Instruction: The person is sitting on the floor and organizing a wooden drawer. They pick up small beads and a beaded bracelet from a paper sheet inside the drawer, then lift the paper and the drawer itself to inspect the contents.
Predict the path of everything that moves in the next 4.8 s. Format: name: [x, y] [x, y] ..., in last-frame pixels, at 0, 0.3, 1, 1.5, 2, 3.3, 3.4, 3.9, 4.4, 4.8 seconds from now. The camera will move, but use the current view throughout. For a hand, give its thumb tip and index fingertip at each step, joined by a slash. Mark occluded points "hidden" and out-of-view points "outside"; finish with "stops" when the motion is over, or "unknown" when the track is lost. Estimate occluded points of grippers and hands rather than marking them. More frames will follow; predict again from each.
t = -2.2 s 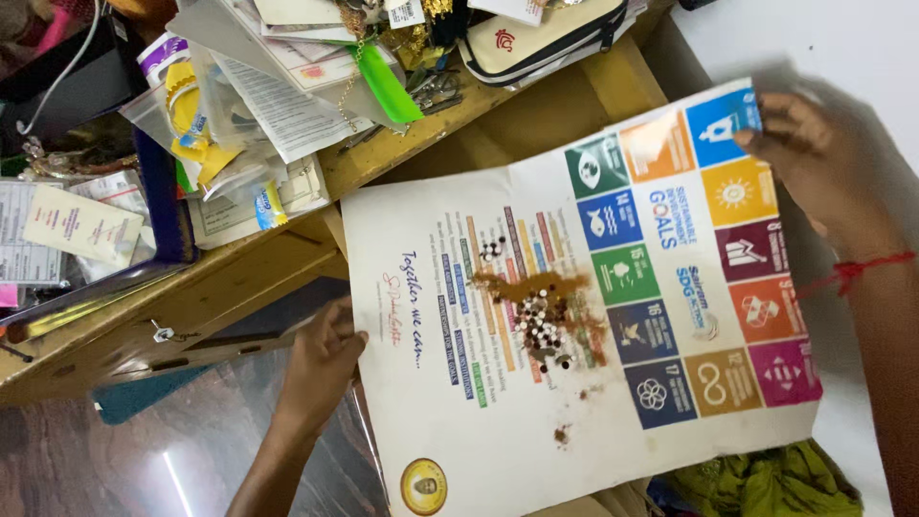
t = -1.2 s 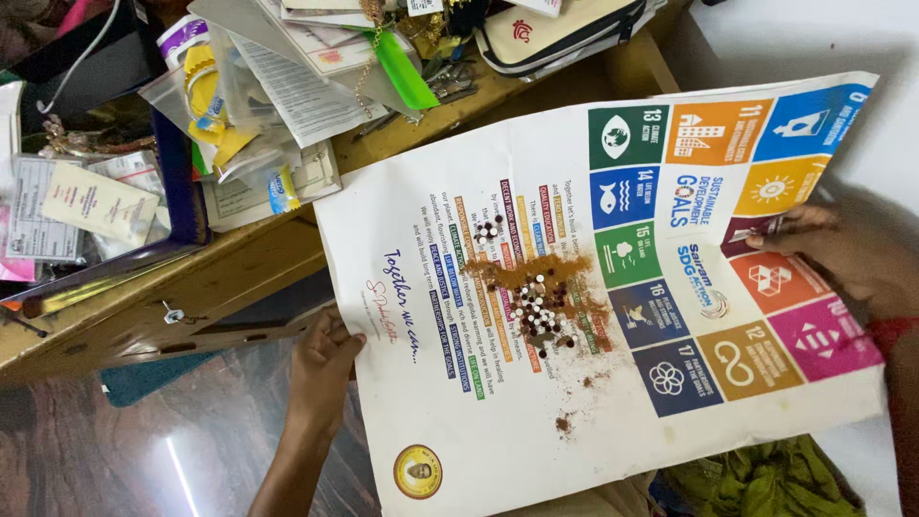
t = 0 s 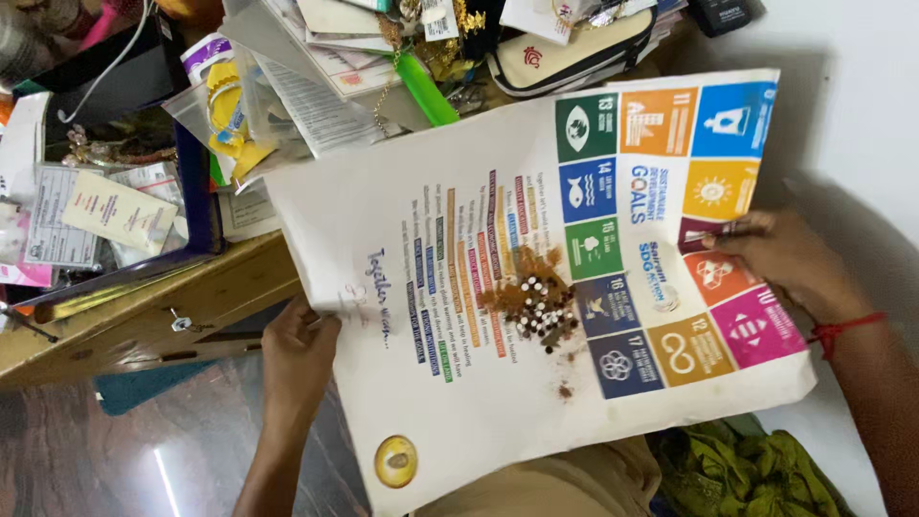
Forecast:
white printed sheet with colorful squares: [546, 284] [533, 290] [531, 326] [472, 346] [408, 341] [183, 348] [172, 351] [128, 420] outside outside
left hand: [332, 322]/[335, 302] [358, 336]/[350, 321] [320, 358]/[317, 344] [218, 421]/[232, 415] [132, 438]/[153, 429] outside outside outside outside outside
right hand: [709, 246]/[715, 244] [712, 258]/[713, 249] [719, 274]/[715, 277] [705, 308]/[703, 301] [655, 276]/[648, 266] [721, 280]/[675, 261] [753, 307]/[700, 284] [758, 478]/[703, 421] outside outside

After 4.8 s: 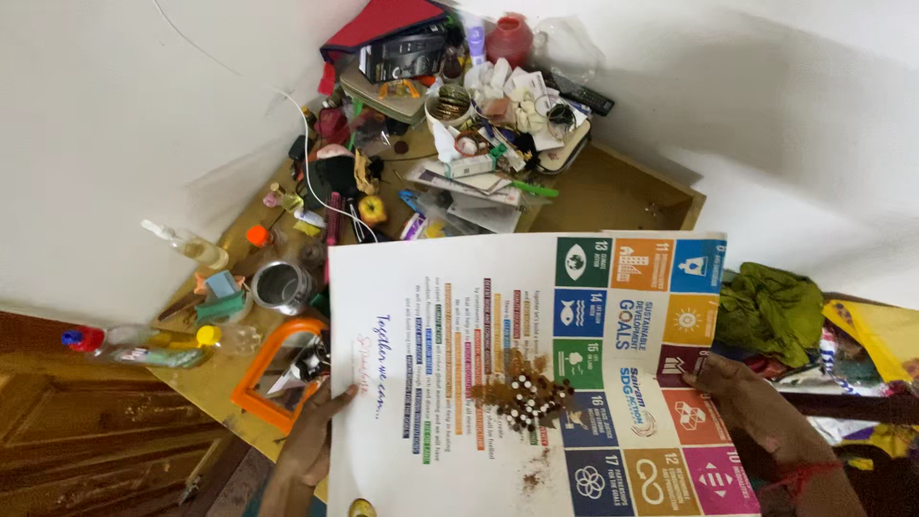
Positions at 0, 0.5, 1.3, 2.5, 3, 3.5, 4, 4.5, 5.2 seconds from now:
white printed sheet with colorful squares: [531, 379] [612, 474] [591, 486] [594, 430] [606, 446] stops
yellow wooden drawer: [610, 213] [610, 213] [610, 213] [610, 213] [610, 213] [694, 222] [692, 216] [682, 222] [634, 249]
left hand: [354, 391]/[364, 373] [464, 490]/[463, 470] [516, 496]/[512, 484] [561, 456]/[552, 450] [546, 356]/[531, 354] [525, 312]/[530, 320] [527, 324]/[530, 328] [513, 307]/[514, 312] [504, 311]/[503, 318]
right hand: [686, 375]/[669, 366] [761, 451]/[748, 438] [687, 450]/[675, 446] [655, 425]/[667, 407] [664, 348]/[660, 345] [630, 325]/[629, 323] [629, 339]/[633, 331] [628, 350]/[630, 345] [660, 337]/[674, 361]

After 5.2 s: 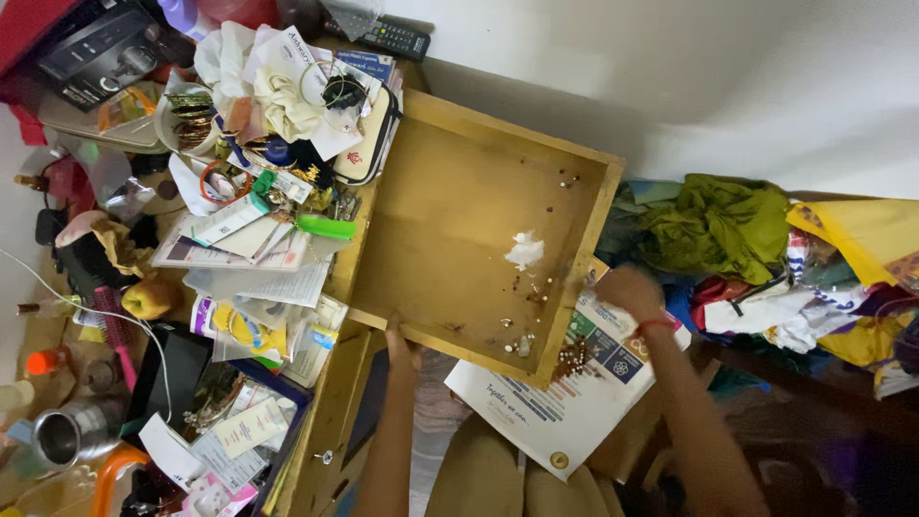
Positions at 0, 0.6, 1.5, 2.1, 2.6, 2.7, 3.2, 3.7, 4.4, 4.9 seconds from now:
yellow wooden drawer: [477, 237] [475, 242] [471, 238] [472, 234] [475, 235] [477, 235] [479, 234] [476, 228] [469, 228] [499, 244]
left hand: [396, 312]/[405, 309] [400, 310]/[407, 302] [391, 314]/[402, 303] [391, 309]/[406, 298] [397, 309]/[408, 299] [397, 308]/[408, 296] [394, 310]/[405, 297] [396, 308]/[411, 296] [398, 309]/[411, 296] [427, 329]/[437, 323]
right hand: [579, 280]/[605, 297] [550, 153]/[563, 139] [550, 163]/[554, 144] [594, 215]/[575, 218] [592, 214]/[581, 217] [587, 217]/[581, 219] [587, 211]/[580, 212] [589, 212]/[582, 213] [582, 188]/[572, 196] [625, 230]/[618, 233]

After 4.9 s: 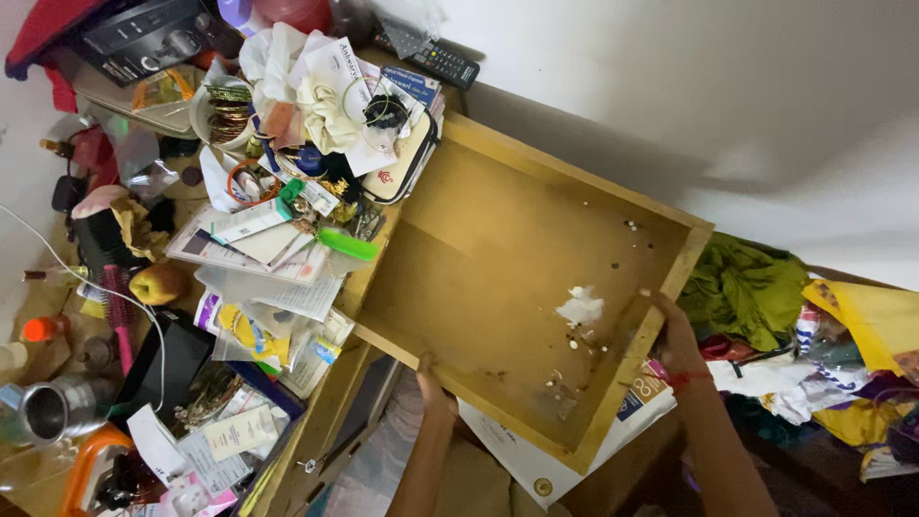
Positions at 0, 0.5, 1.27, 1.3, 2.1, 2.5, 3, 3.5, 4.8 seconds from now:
yellow wooden drawer: [520, 287] [575, 345] [662, 509] [661, 512] outside outside outside outside outside
left hand: [430, 354]/[440, 347] [470, 401]/[477, 393] [487, 468]/[507, 453] [484, 468]/[505, 454] [457, 474]/[481, 465] [476, 494]/[494, 491] [490, 500]/[510, 500] [506, 510]/[524, 507] outside
right hand: [650, 293]/[641, 293] [730, 415]/[718, 410] outside outside outside outside outside outside outside

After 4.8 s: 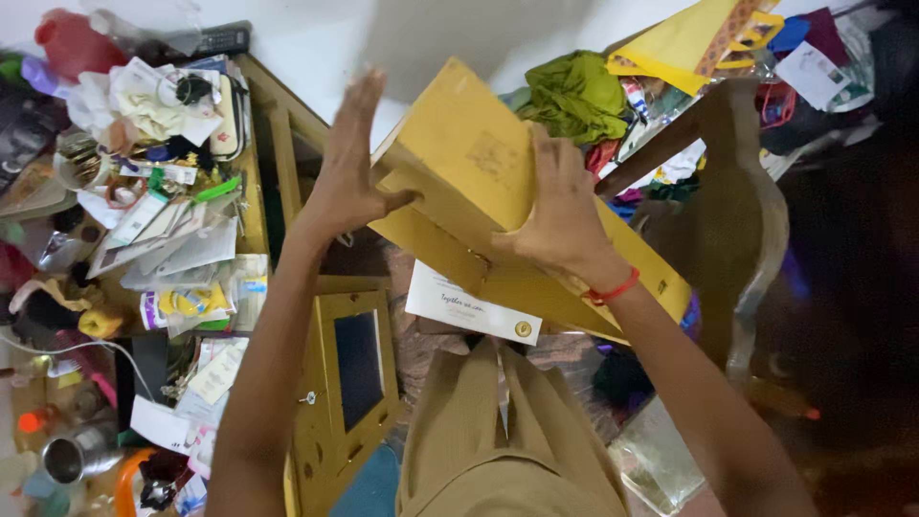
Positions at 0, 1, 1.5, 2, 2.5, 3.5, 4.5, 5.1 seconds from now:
yellow wooden drawer: [510, 215] [475, 259] [499, 246] [545, 249] [540, 296] [528, 314] [541, 234] [571, 239]
left hand: [423, 196]/[376, 73] [405, 350]/[343, 273] [436, 341]/[364, 293] [440, 343]/[397, 313] [458, 388]/[403, 377] [484, 408]/[417, 414] [512, 319]/[427, 306] [469, 333]/[421, 329]
right hand: [491, 236]/[532, 121] [509, 259]/[444, 181] [547, 265]/[494, 195] [569, 288]/[535, 240] [568, 367]/[527, 340] [575, 381]/[508, 364] [590, 211]/[532, 150] [623, 280]/[577, 219]

